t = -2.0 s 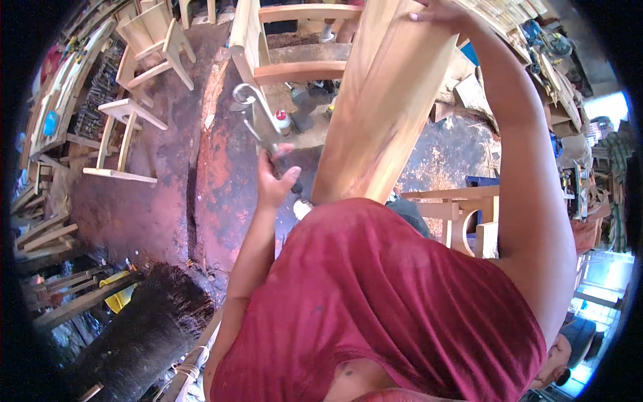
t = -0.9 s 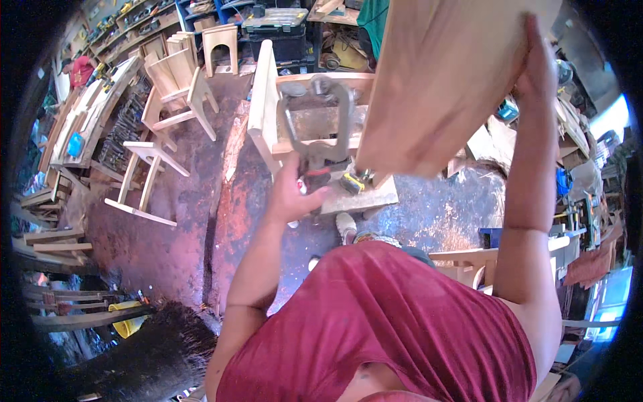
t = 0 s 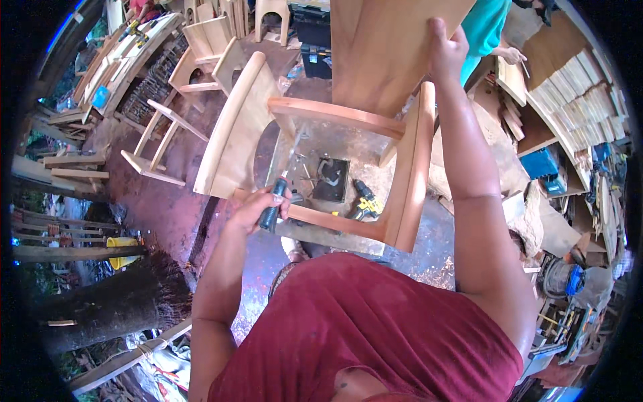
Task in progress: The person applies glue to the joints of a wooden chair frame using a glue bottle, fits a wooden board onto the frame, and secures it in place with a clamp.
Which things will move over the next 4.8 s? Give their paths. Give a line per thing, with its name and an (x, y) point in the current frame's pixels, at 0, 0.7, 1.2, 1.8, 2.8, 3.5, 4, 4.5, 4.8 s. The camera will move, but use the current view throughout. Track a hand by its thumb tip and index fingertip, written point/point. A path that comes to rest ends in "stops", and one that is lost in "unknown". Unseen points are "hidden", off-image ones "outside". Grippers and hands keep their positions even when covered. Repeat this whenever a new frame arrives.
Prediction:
wide wooden board: (384, 50) (387, 64) (390, 69) (387, 75) (385, 77) (385, 89) stops
metal locking C-clamp: (285, 173) (310, 171) (314, 160) (328, 158) (336, 186) stops
left hand: (281, 197)/(292, 189) (291, 176)/(292, 163) (302, 166)/(303, 155) (313, 166)/(315, 154) (329, 178)/(326, 171) (345, 91)/(345, 87) (345, 91)/(346, 86) (342, 94)/(333, 97) (345, 93)/(340, 92)
right hand: (436, 18)/(435, 15) (430, 40)/(428, 37) (439, 44)/(437, 43) (445, 43)/(443, 41) (438, 41)/(435, 40) (441, 41)/(435, 39) (442, 42)/(434, 45) (435, 40)/(427, 41) (439, 40)/(432, 40)

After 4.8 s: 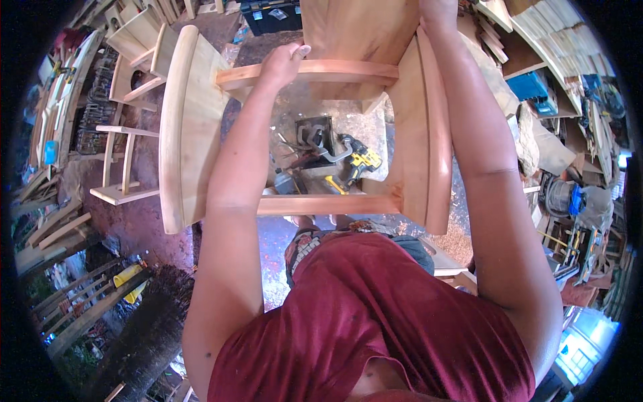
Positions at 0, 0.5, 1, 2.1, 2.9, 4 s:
left hand: (308, 44)/(301, 44) (307, 45)/(300, 47) (306, 44)/(299, 42) (317, 75)/(311, 43) (315, 46)/(312, 40) (311, 45)/(309, 37)

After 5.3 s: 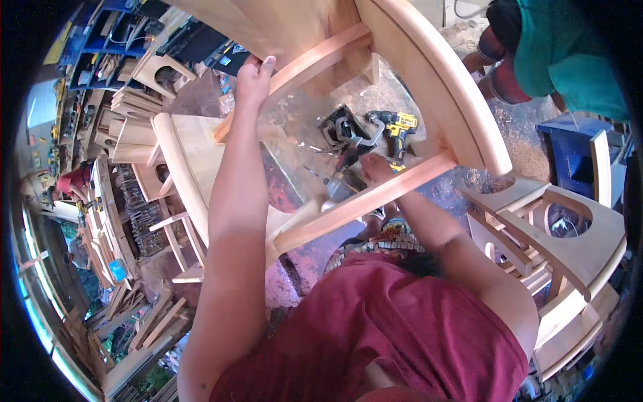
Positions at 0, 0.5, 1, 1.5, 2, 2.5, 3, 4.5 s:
wide wooden board: (281, 22) (286, 21) (272, 31) (258, 26) (261, 17) (266, 10) (253, 16) (259, 21)
metal locking C-clamp: (359, 144) (359, 135) (334, 133) (292, 127) (285, 112) (298, 102) (282, 111) (280, 113)
left hand: (272, 56)/(268, 51) (277, 57)/(271, 50) (267, 62)/(262, 59) (264, 63)/(258, 59) stops
right hand: (358, 164)/(361, 167) (343, 144)/(345, 149) (324, 165)/(322, 155) (278, 153)/(283, 150) (260, 127)/(263, 127) (260, 111)/(263, 112) (250, 124)/(254, 123) (248, 120)/(248, 117)

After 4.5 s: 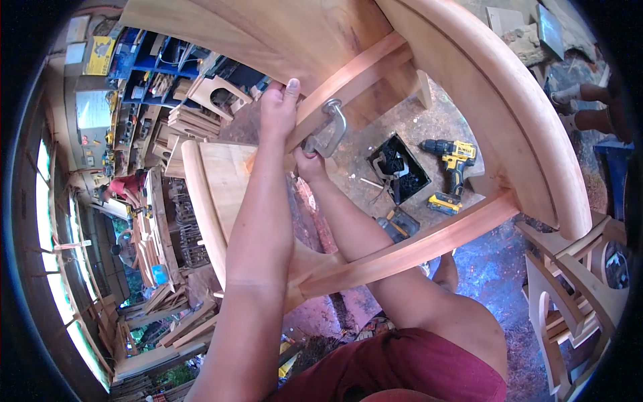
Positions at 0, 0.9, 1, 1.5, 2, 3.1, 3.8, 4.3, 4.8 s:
wide wooden board: (291, 35) (290, 43) (300, 39) (294, 43) (298, 45) (302, 51) (301, 50) (301, 54) (301, 58)
metal locking C-clamp: (323, 139) (324, 136) (330, 132) (329, 133) (336, 131) (333, 132) stops
right hand: (293, 144)/(294, 141) (294, 140)/(294, 144) (296, 138)/(296, 139) (298, 138)/(300, 126) (312, 138)/(312, 124) (311, 143)/(311, 130) (307, 147)/(308, 130) (310, 144)/(309, 128) (310, 146)/(307, 124)

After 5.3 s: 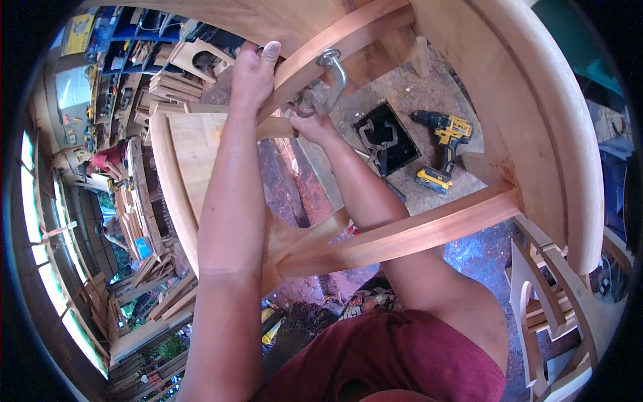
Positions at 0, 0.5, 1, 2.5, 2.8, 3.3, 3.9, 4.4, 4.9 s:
wide wooden board: (286, 15) (289, 13) (285, 13) (299, 12) (344, 65) (302, 19) (303, 10) (292, 15) (292, 10)
metal locking C-clamp: (318, 97) (321, 96) (322, 96) (347, 154) (367, 165) (383, 161) (375, 161) stops
blue impact driver: (390, 204) (390, 204) (390, 204) (390, 204) (432, 161) (441, 158) stops
left hand: (282, 34)/(278, 37) (280, 34)/(276, 35) (280, 33)/(279, 38) (286, 35)/(281, 29) (280, 37)/(276, 34) (285, 35)/(281, 29) (289, 40)/(282, 30) (294, 53)/(281, 32) (293, 53)/(279, 33)
right hand: (293, 112)/(294, 86) (290, 109)/(292, 93) (291, 107)/(291, 92) (352, 178)/(358, 178) (356, 150)/(360, 161) (371, 165)/(391, 151) (397, 53)/(382, 46) (396, 52)/(383, 40) (395, 51)/(383, 41)

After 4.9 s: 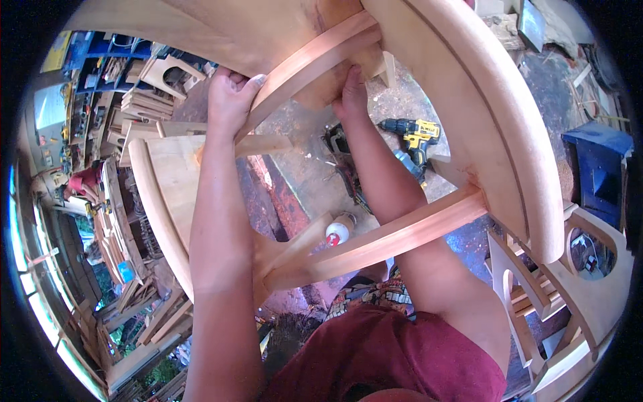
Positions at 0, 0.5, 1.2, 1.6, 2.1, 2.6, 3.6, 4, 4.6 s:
wide wooden board: (261, 30) (257, 38) (255, 41) (256, 40) (255, 43) (255, 42) (258, 38) stops

